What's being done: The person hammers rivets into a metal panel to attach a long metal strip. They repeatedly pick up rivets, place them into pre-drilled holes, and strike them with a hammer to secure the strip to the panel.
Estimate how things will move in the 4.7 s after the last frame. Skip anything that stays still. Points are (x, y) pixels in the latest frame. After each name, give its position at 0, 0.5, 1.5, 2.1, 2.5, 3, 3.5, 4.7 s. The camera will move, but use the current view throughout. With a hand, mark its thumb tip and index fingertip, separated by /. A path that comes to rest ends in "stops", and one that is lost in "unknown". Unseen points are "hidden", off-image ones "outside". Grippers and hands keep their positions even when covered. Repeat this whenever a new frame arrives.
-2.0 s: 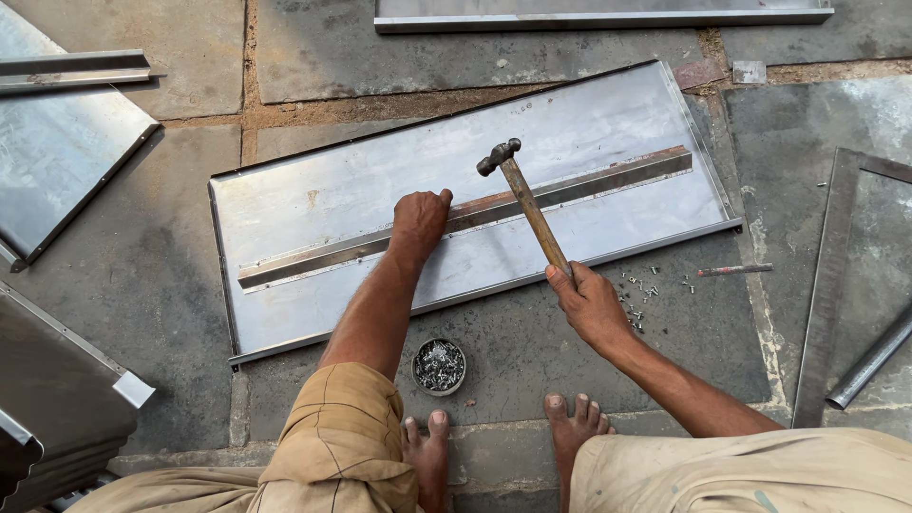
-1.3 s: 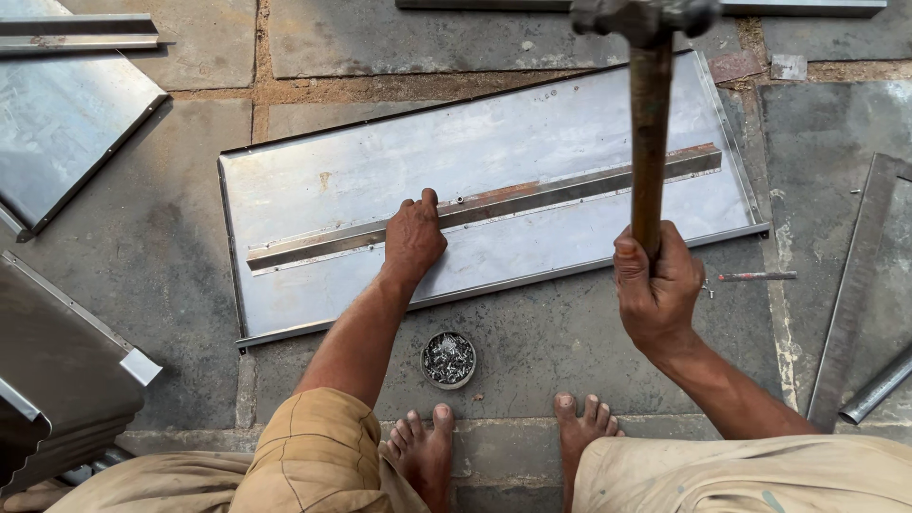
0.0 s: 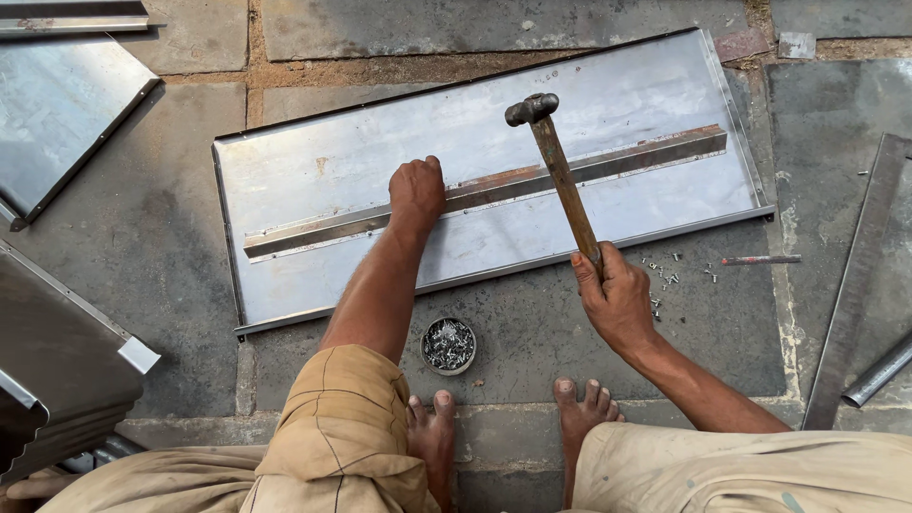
ball-peen hammer with wooden handle: (563, 181) (570, 172) (787, 178) (774, 236) (722, 86) (620, 90) (546, 232) (538, 377)
left hand: (440, 179)/(432, 174) (426, 186)/(420, 178) (424, 173)/(419, 171) (420, 176)/(415, 170) (422, 180)/(416, 172) (425, 181)/(417, 170) (421, 177)/(415, 160) (308, 305)/(318, 301)
right hand: (574, 259)/(585, 277) (564, 246)/(577, 257) (633, 232)/(621, 226) (625, 218)/(617, 215) (600, 216)/(603, 232) (591, 218)/(601, 236) (562, 300)/(572, 323) (665, 294)/(664, 289)

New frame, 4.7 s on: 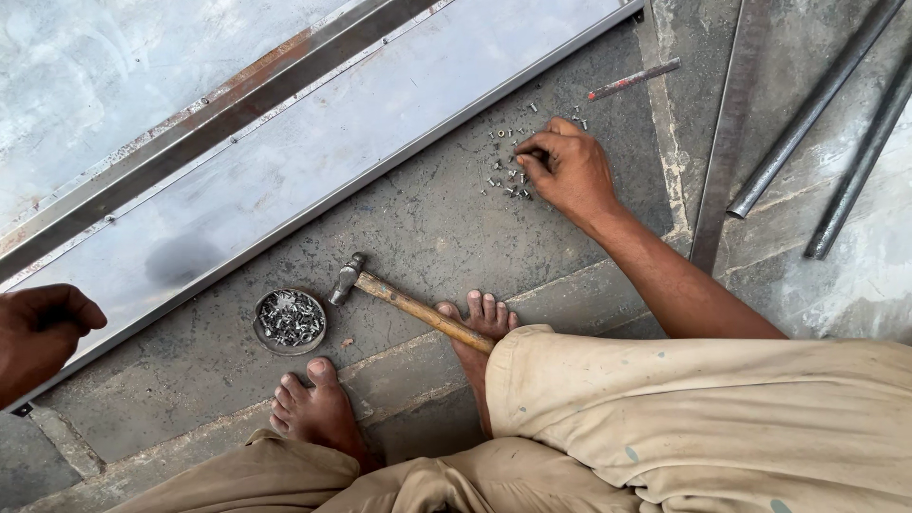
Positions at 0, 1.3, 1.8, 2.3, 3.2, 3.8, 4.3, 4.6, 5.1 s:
left hand: (92, 328)/(109, 314) (145, 341)/(129, 317) (145, 339)/(130, 313) (147, 339)/(131, 313) (224, 323)/(211, 321) (265, 338)/(263, 331) (265, 341)/(278, 323) (253, 337)/(270, 321) (241, 328)/(252, 315)
right hand: (520, 162)/(519, 155) (539, 210)/(538, 204) (575, 193)/(572, 183) (539, 210)/(537, 200) (365, 312)/(331, 307) (334, 341)/(293, 321) (352, 322)/(313, 312) (341, 304)/(321, 302) (385, 266)/(380, 255)

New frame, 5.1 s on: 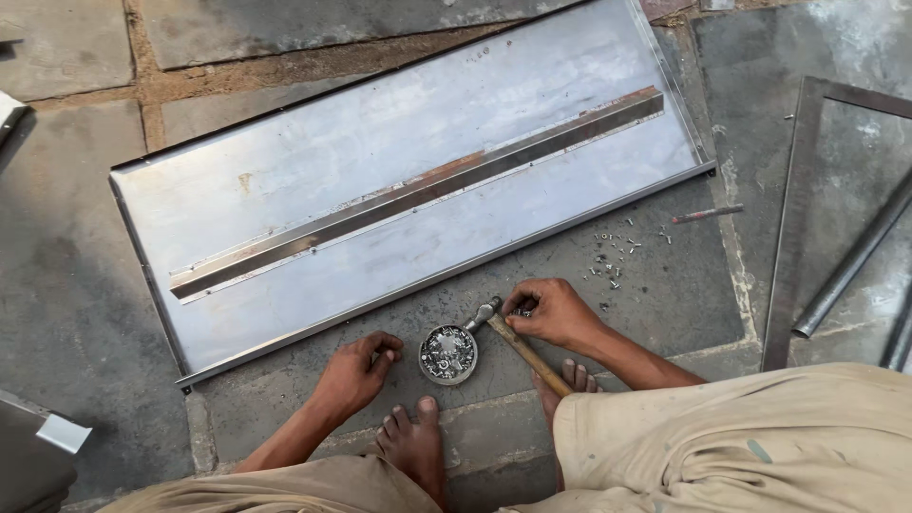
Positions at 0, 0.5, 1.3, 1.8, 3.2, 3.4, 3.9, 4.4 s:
ball-peen hammer with wooden handle: (526, 352) (526, 352) (526, 352) (526, 352) (526, 352) (467, 344) (496, 338) (468, 331)
rectangular metal panel with long riveted strip: (439, 185) (439, 185) (439, 185) (458, 179) (343, 149) (401, 166) (418, 184) (419, 187)
left hand: (388, 353)/(394, 345) (373, 324)/(377, 320) (370, 305)/(365, 299) (338, 338)/(299, 329) (256, 282)/(198, 281) (311, 330)/(262, 336) (332, 345)/(291, 347) (290, 298)/(276, 314)
right hand: (513, 321)/(509, 312) (660, 268)/(653, 259) (656, 270)/(657, 260) (662, 262)/(666, 255) (404, 259)/(416, 244) (502, 330)/(526, 322) (543, 369)/(566, 358) (533, 365)/(541, 347)

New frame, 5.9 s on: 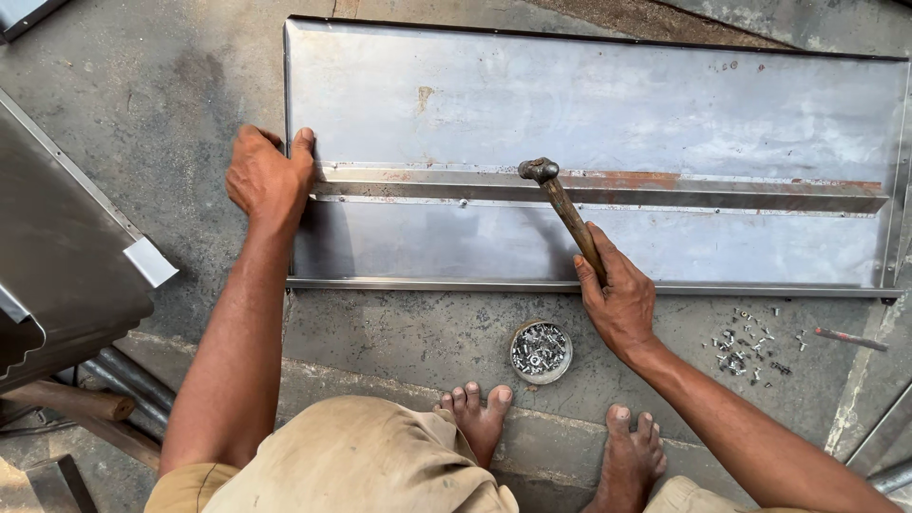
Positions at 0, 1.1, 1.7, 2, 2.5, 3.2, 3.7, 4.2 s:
ball-peen hammer with wooden handle: (570, 219) (565, 204) (502, 148) (519, 157) (592, 207) (591, 219) (588, 207) (536, 111)
left hand: (301, 130)/(267, 137) (290, 116)/(278, 107) (421, 121)/(428, 115) (423, 119)/(427, 115) (303, 107)/(275, 122) (286, 113)/(278, 138) (291, 113)/(274, 113) (410, 115)/(417, 115)
right hand: (574, 261)/(589, 223) (572, 250)/(588, 208) (531, 223)/(536, 177) (538, 223)/(543, 180) (581, 256)/(595, 263) (580, 259)/(594, 263) (577, 251)/(592, 252) (543, 209)/(550, 170)

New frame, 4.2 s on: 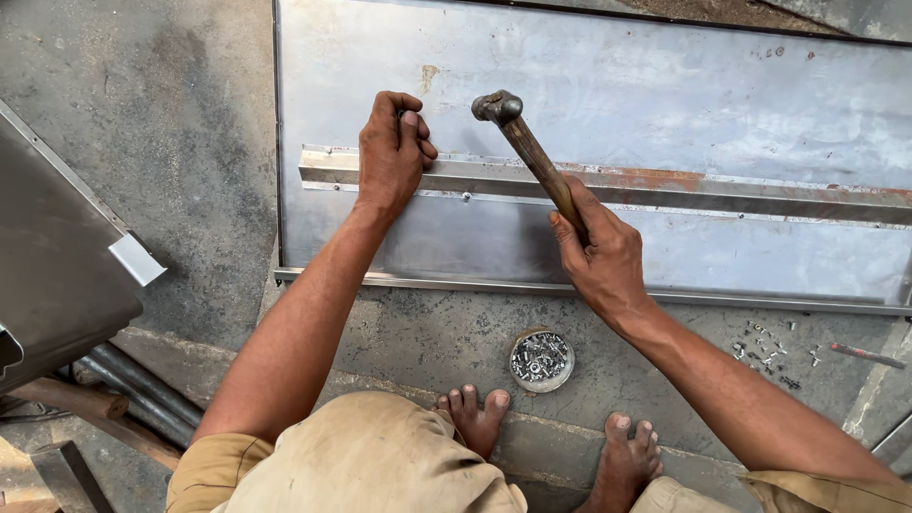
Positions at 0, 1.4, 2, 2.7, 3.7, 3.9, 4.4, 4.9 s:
ball-peen hammer with wooden handle: (542, 168) (624, 202) (616, 219) outside (685, 170) outside (749, 76) (600, 115)
small metal nut: hidden (470, 226) (482, 234) (433, 243) stops
left hand: (409, 110)/(417, 109) (459, 159)/(464, 157) (466, 167)/(470, 165) (400, 191)/(423, 164) (442, 172)/(445, 160) (426, 180)/(431, 158) (419, 185)/(433, 155) (419, 190)/(433, 156)
right hand: (550, 219)/(559, 178) (621, 253)/(638, 219) (608, 273)/(627, 238) (845, 344)/(816, 309) (650, 287)/(650, 294) (899, 418)/(862, 340) (698, 235)/(698, 239) (622, 228)/(633, 239)

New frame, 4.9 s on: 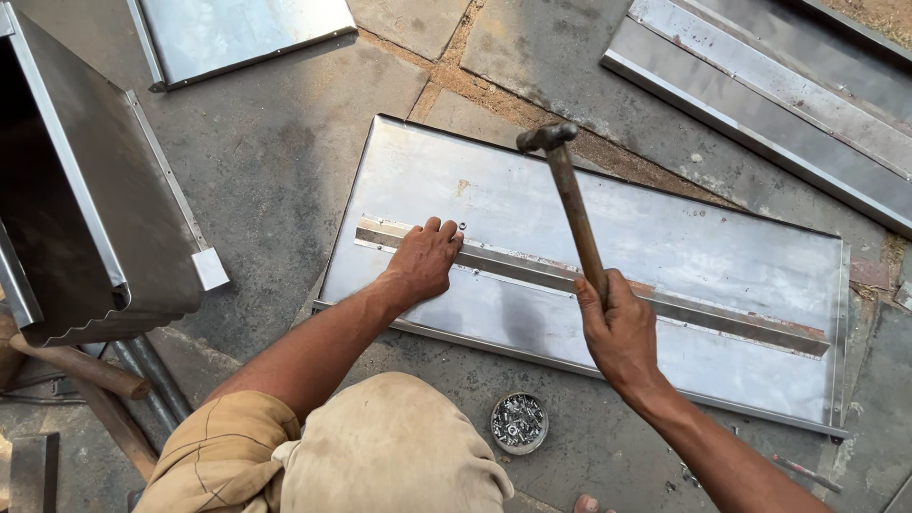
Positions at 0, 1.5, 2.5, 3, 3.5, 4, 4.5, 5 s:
ball-peen hammer with wooden handle: (576, 214) (735, 485) outside stops
rectangular metal panel with long riveted strip: (581, 282) (581, 282) (568, 289) (508, 260) (544, 279) (551, 273) (649, 222) (557, 251)
left hand: (440, 258)/(455, 236) (471, 222)/(467, 207) (428, 338)/(416, 317) (375, 302)/(357, 282) (523, 379)/(514, 335) (549, 360)/(524, 325) (668, 261)/(606, 223) (569, 367)/(527, 337)
right hand: (588, 293)/(596, 306) outside outside (684, 502)/(689, 493) (678, 501)/(683, 494) (678, 498)/(675, 483) (590, 297)/(593, 287) (660, 392)/(652, 382)

